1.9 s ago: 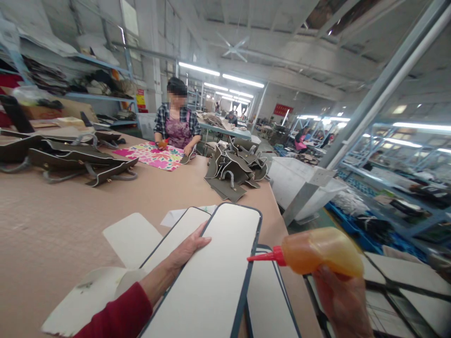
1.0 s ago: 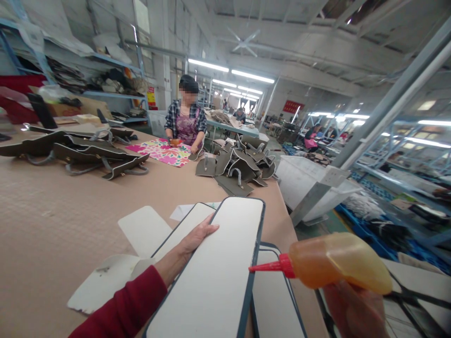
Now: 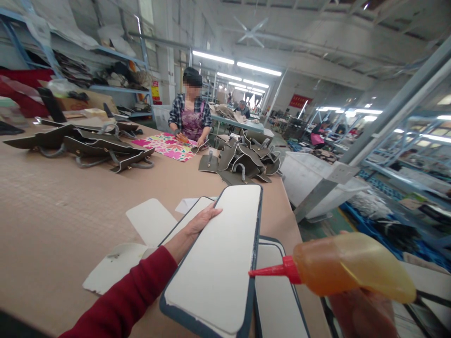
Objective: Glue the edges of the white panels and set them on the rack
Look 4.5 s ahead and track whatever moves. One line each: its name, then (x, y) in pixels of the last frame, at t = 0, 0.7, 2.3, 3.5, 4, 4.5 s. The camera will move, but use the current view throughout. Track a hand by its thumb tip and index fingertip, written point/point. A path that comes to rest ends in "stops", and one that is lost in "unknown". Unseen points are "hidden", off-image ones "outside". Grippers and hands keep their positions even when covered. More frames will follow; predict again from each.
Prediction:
amber glue bottle with red nozzle: (344, 266) (344, 268) (323, 274) hidden hidden (376, 272)
bunch of white panels with dark edges: (222, 252) (220, 241) (222, 213) (220, 222) stops
left hand: (223, 210)/(222, 200) (218, 205)/(218, 196) (201, 193)/(192, 190) (194, 194)/(188, 188) stops
right hand: (346, 256)/(339, 238) (340, 253)/(330, 236) (335, 282)/(328, 263) unknown

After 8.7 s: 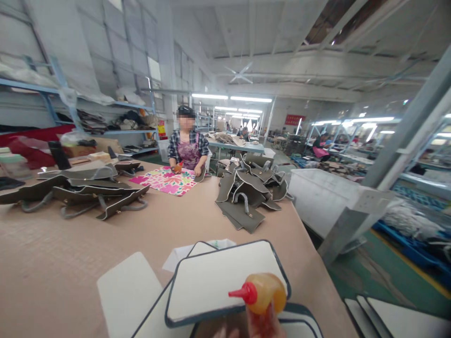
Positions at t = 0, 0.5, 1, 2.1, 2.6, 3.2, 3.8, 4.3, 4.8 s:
amber glue bottle with red nozzle: (263, 293) (292, 324) outside outside outside outside outside outside outside
bunch of white panels with dark edges: (225, 280) (223, 307) outside outside outside outside outside outside outside
left hand: (219, 318)/(223, 301) (222, 276)/(226, 249) (205, 300)/(218, 280) outside/(193, 311) outside/(200, 299) outside/(208, 295) (192, 337)/(216, 288) (193, 330)/(216, 282) (198, 314)/(218, 279)

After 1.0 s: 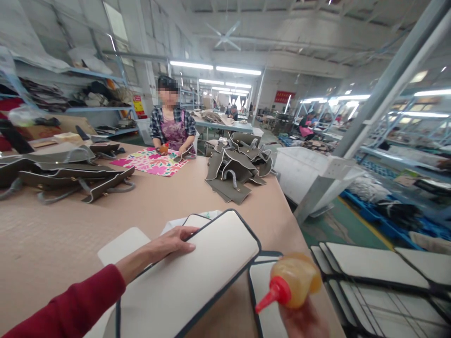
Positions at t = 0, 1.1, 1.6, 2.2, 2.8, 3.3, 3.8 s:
amber glue bottle with red nozzle: (293, 280) (380, 288) (383, 294) (383, 304) (371, 314) (370, 318) (356, 314)
bunch of white panels with dark edges: (192, 277) (159, 335) (177, 310) (183, 305) (192, 304) (193, 300) (195, 295)
left hand: (197, 249)/(206, 236) (149, 295)/(186, 254) (166, 283)/(192, 248) (177, 279)/(199, 245) (187, 269)/(205, 240) (187, 265)/(205, 236) (191, 255)/(207, 234)
right hand: (303, 282)/(291, 274) (382, 305)/(383, 278) (371, 304)/(399, 285) (367, 315)/(407, 293) (355, 324)/(397, 301) (355, 326)/(389, 317) (341, 328)/(361, 294)

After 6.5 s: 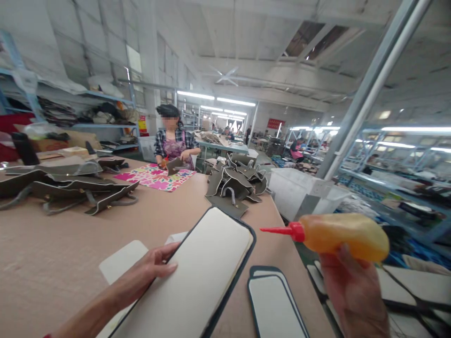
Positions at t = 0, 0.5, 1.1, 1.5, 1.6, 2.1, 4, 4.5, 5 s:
amber glue bottle with red nozzle: (340, 236) (336, 239) (331, 270) (327, 258) (326, 253) (260, 287) (271, 246) (269, 237) (304, 261)
bunch of white panels with dark edges: (194, 278) (186, 292) (193, 283) (196, 281) (198, 281) (207, 271) (200, 269) (208, 275) (197, 274)
left hand: (181, 266)/(195, 243) (166, 281)/(187, 254) (176, 274)/(196, 249) (184, 263)/(196, 238) (189, 262)/(199, 238) (203, 253)/(211, 235) (197, 250)/(202, 237) (204, 252)/(211, 239) (195, 252)/(202, 238)
right hand: (339, 240)/(342, 223) (335, 250)/(342, 230) (321, 284)/(343, 262) unknown

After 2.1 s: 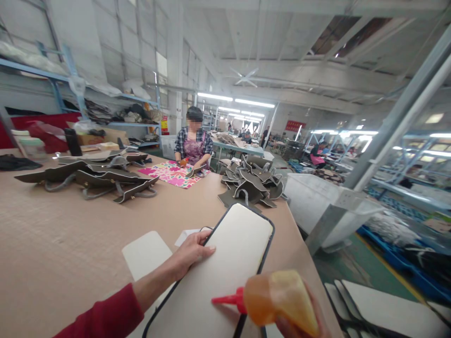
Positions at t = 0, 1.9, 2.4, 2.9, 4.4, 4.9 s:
amber glue bottle with red nozzle: (276, 300) (289, 257) (286, 246) (327, 278) (341, 281) (338, 291)
bunch of white panels with dark edges: (220, 272) (213, 269) (220, 276) (209, 273) (212, 285) (219, 286)
left hand: (218, 253)/(225, 235) (211, 249)/(216, 237) (218, 252)/(224, 240) (209, 251)/(216, 237) (207, 260)/(215, 241) (216, 251)/(220, 235)
right hand: (285, 300)/(305, 277) (283, 260)/(300, 256) (280, 254)/(298, 248) (332, 281)/(335, 271) (336, 288)/(353, 275) (331, 301)/(349, 286)

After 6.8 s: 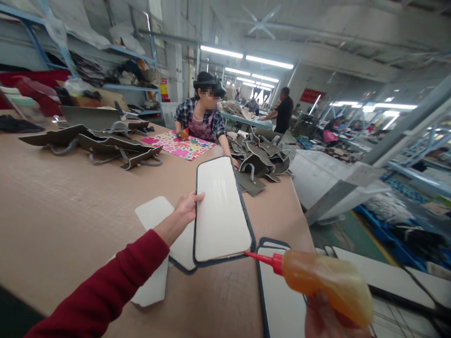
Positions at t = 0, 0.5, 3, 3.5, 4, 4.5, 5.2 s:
amber glue bottle with red nozzle: (324, 279) (332, 250) (353, 243) (334, 225) (324, 241) (342, 236) (370, 229)
bunch of white panels with dark edges: (221, 208) (224, 216) (218, 222) (222, 231) (219, 233) (218, 223) (220, 224)
left hand: (206, 196)/(205, 189) (212, 198)/(213, 190) (212, 198)/(211, 190) (217, 205)/(219, 192) (217, 203)/(218, 192) (214, 203)/(216, 191) (204, 221)/(212, 203)
right hand: (312, 292)/(334, 281) (329, 252)/(340, 244) (347, 245)/(356, 233) (327, 230)/(341, 225) (319, 247)/(329, 238) unknown

